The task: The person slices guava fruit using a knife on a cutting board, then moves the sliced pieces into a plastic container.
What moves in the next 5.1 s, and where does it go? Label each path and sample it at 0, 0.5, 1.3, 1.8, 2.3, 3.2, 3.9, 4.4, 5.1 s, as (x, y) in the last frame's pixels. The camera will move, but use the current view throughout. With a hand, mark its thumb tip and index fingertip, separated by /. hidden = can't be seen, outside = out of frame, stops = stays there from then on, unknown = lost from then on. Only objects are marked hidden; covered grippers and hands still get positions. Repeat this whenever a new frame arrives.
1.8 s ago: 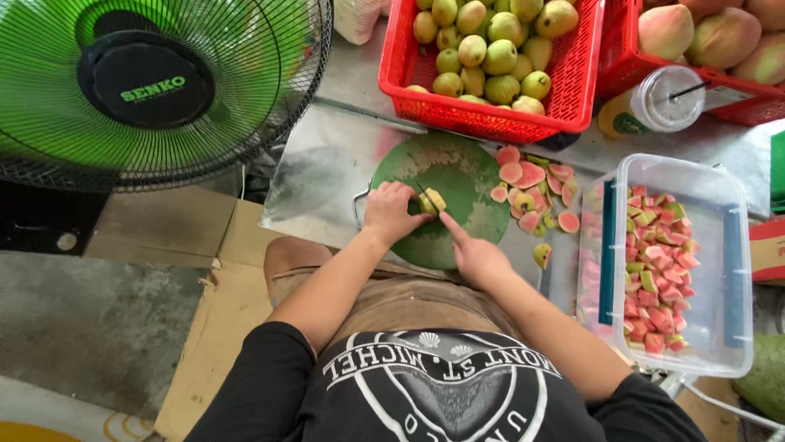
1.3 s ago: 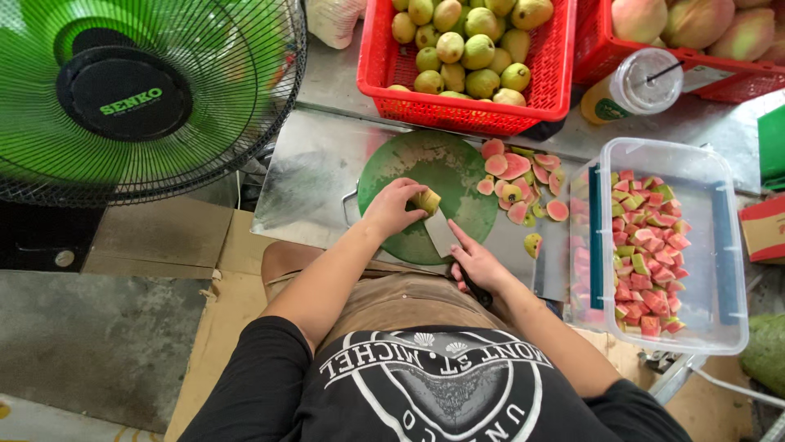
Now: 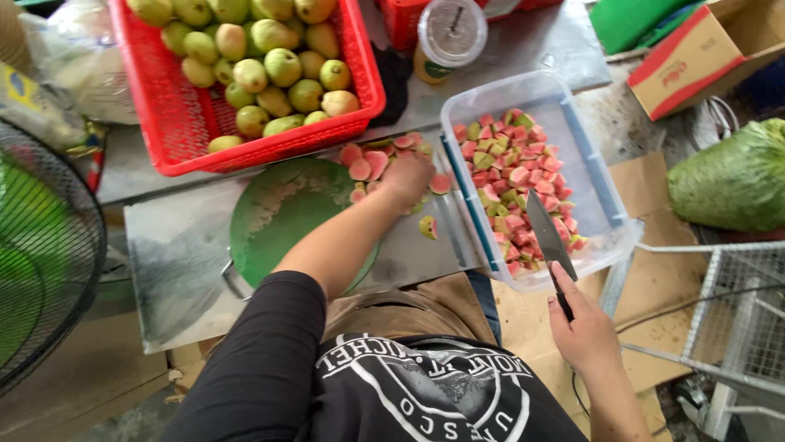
black-handled kitchen knife: (552, 252) (561, 240) (540, 257) (544, 244) (373, 241) (319, 248) (322, 255) (312, 262) (343, 250)
pile of guava trimmings: (392, 172) (397, 173) (411, 186) (389, 185) stops
green guava: hidden hidden hidden (264, 83) (293, 211) (293, 243) (287, 247) (279, 244) (271, 247)
left hand: (415, 185)/(420, 174) (390, 154)/(384, 141) (440, 217)/(443, 182) (309, 97)/(269, 70) (311, 226)/(283, 191) (308, 256)/(277, 230) (296, 258)/(273, 236) (278, 237)/(265, 238) (282, 253)/(265, 231)
right hand: (552, 302)/(558, 265) (552, 290)/(563, 255) (537, 307)/(544, 274) (535, 295)/(553, 261) (396, 275)/(388, 229) (341, 268)/(317, 239) (340, 277)/(320, 240) (334, 289)/(310, 254) (352, 268)/(328, 236)

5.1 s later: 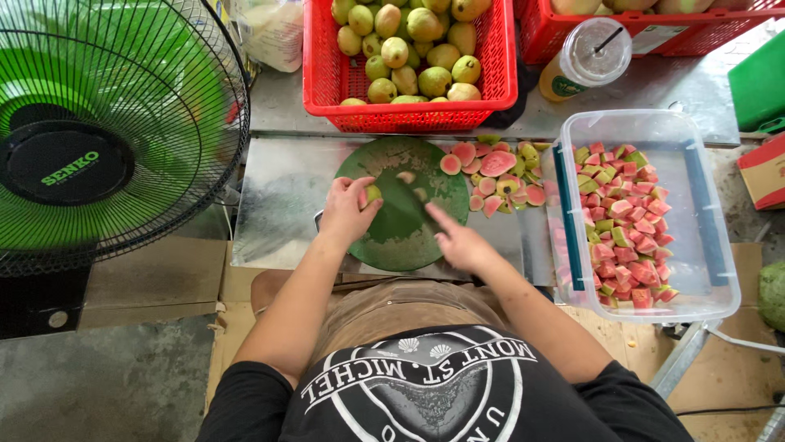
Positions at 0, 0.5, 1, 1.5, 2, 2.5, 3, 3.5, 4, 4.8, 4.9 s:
black-handled kitchen knife: (433, 219) (471, 201) (405, 205) (400, 204) (399, 213) (408, 220) (402, 227) (419, 228) (408, 218) (514, 236) (566, 234)
green guava: (370, 195) (380, 191) (383, 192) (380, 194) (375, 198) (375, 212) (380, 211) (388, 209) (389, 203) (495, 174) (557, 161)
pink-fleshed guava wedge: hidden hidden hidden hidden (381, 186) (402, 163) (402, 163) (402, 163) (402, 163) (395, 183) (395, 185)
left hand: (378, 204)/(370, 179) (382, 202)/(362, 177) (379, 191)/(368, 192) (378, 196)/(366, 195) (371, 195)/(362, 197) (372, 230)/(359, 202) (374, 222)/(391, 200) (395, 223)/(375, 190) (387, 219)/(374, 211) (469, 182)/(469, 149) (462, 158)/(452, 123)
right hand: (435, 238)/(424, 202) (467, 220)/(467, 189) (419, 233)/(405, 197) (418, 232)/(404, 192) (414, 234)/(400, 198) (422, 240)/(404, 201) (425, 243)/(396, 216) (436, 251)/(422, 212) (433, 245)/(407, 211) (514, 240)/(514, 202) (566, 240)/(573, 199)

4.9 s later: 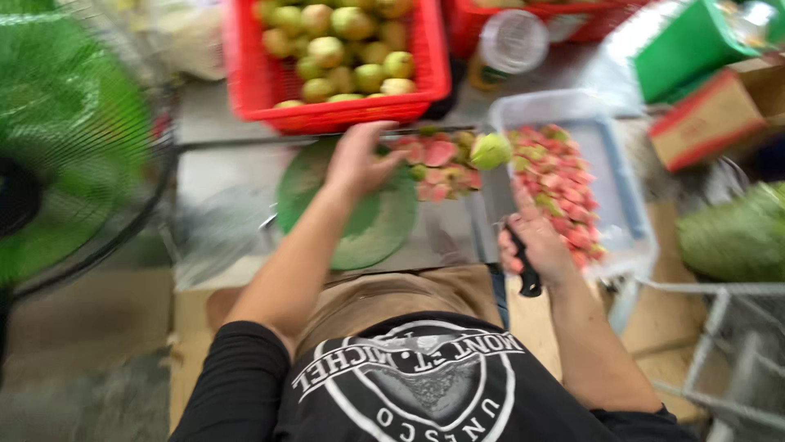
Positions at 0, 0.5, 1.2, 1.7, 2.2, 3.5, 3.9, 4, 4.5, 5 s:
black-handled kitchen knife: (508, 219) (511, 207) (356, 221) (375, 194) (374, 226) (336, 235) (389, 238) (384, 243) (522, 181) (493, 186)
green-skinned guava wedge: (363, 168) (363, 168) (363, 168) (363, 168) (363, 168) (363, 168) (363, 168) (363, 168) (363, 168) (357, 195)
pink-fleshed guava wedge: (343, 192) (341, 203) (338, 210) (344, 210) (340, 224) (335, 230) (337, 225) (346, 218) (508, 118) hidden
left hand: (403, 158)/(390, 125) (348, 215)/(338, 183) (339, 229)/(320, 214) (366, 220)/(334, 194) (345, 245)/(319, 212) (334, 245)/(317, 238) (341, 247)/(328, 209) (348, 238)/(341, 206) (453, 153)/(456, 109) (355, 206)/(356, 182)
right hand: (509, 224)/(510, 184) (514, 227)/(520, 186) (379, 247)/(360, 214) (388, 223)/(384, 183) (392, 249)/(373, 215) (358, 258)/(335, 226) (397, 245)/(389, 220) (392, 248)/(383, 223) (529, 185)/(531, 152) (497, 200)/(496, 181)

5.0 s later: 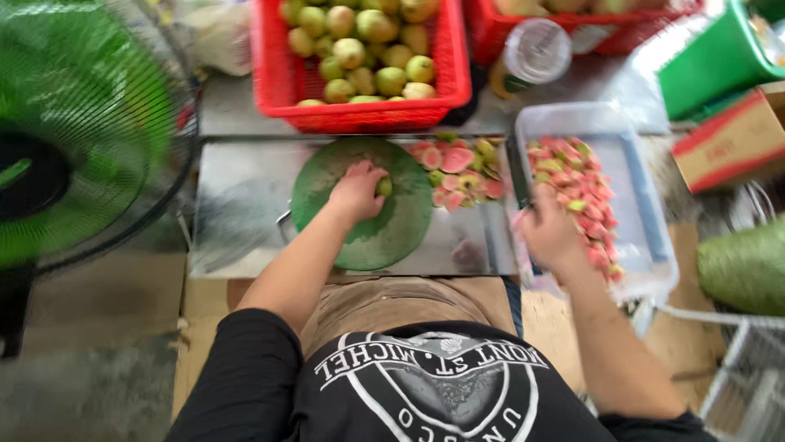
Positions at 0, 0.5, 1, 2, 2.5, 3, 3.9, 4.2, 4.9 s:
black-handled kitchen knife: (525, 194) (393, 223) (390, 229) (420, 213) (391, 218) (381, 219) (429, 225) (587, 203) (612, 246)
green-skinned guava wedge: (383, 187) (366, 219) (369, 219) (378, 204) (369, 207) (361, 206) (402, 177) (591, 127) hidden
yellow-green guava: (310, 103) (310, 103) (310, 103) (310, 103) (310, 103) (310, 103) (310, 103) (310, 103) (349, 142)
left hand: (379, 197)/(383, 173) (364, 236)/(351, 213) (366, 229)/(347, 199) (378, 216)/(371, 195) (368, 219)/(360, 204) (361, 222)/(347, 211) (401, 191)/(404, 160) (471, 99)/(470, 56) (358, 90)/(355, 78)
right hand: (528, 210)/(529, 189) (416, 251)/(398, 213) (415, 253)/(391, 222) (431, 232)/(421, 195) (411, 243)/(392, 210) (406, 245)/(385, 211) (430, 230)/(427, 196) (591, 214)/(606, 167) (600, 301)/(618, 263)

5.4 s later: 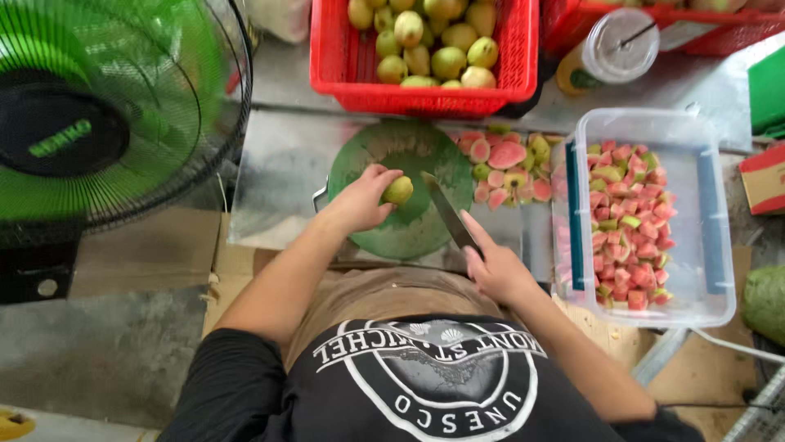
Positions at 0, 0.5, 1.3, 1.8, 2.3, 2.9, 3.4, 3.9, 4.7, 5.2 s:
black-handled kitchen knife: (457, 228) (425, 221) (444, 222) (422, 225) (414, 212) (463, 205) (404, 221) (397, 222) (413, 225) (404, 232)
yellow-green guava: (397, 190) (390, 203) (372, 216) (389, 204) (384, 202) (385, 200) (386, 200) (379, 207) (385, 215) (383, 218)
left hand: (394, 208)/(402, 172) (387, 221)/(387, 187) (373, 237)/(372, 203) (394, 214)/(381, 187) (386, 213)/(376, 182) (390, 219)/(374, 179) (381, 201)/(379, 205) (374, 199)/(376, 200) (393, 233)/(379, 203) (384, 235)/(368, 220)
right hand: (471, 258)/(470, 221) (439, 245)/(428, 209) (443, 244)/(429, 209) (436, 252)/(427, 211) (427, 240)/(418, 204) (460, 225)/(453, 189) (429, 248)/(410, 210) (410, 242)/(398, 208) (428, 247)/(417, 209) (421, 258)/(403, 223)

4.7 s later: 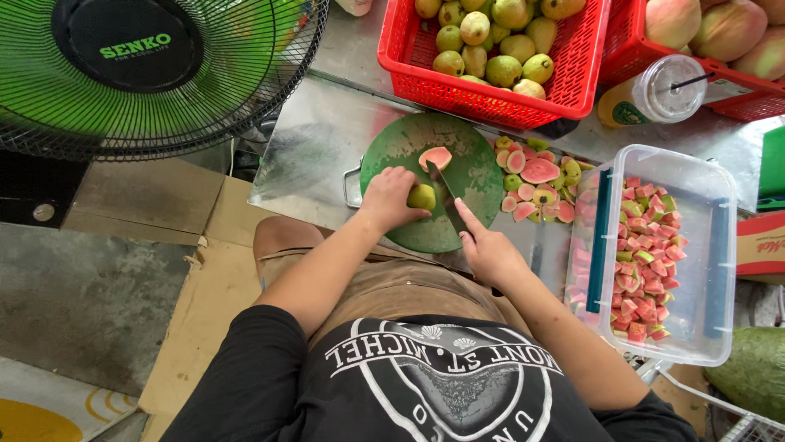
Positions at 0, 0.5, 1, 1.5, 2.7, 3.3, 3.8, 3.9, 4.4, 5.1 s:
black-handled kitchen knife: (453, 211) (439, 218) (439, 212) (427, 216) (444, 215) (433, 214) (429, 208) (429, 213) (414, 208) (420, 219)
yellow-green guava: (421, 198) (418, 201) (417, 197) (418, 196) (411, 199) (410, 203) (409, 202) (408, 198) stops
left hand: (426, 217)/(420, 184) (416, 217)/(404, 199) (411, 214)/(401, 195) (411, 213)/(400, 198) (399, 212)/(405, 186) (411, 218)/(400, 201) (407, 217)/(395, 198) (408, 219)/(395, 201) (401, 218)/(391, 203) (402, 217)/(389, 214)
right hand: (463, 236)/(460, 197) (451, 247)/(440, 209) (455, 240)/(446, 199) (440, 247)/(433, 208) (457, 239)/(447, 201) (453, 241)/(434, 205) (447, 235)/(432, 198) (449, 237)/(433, 199) (429, 232)/(412, 196) (436, 241)/(425, 202)

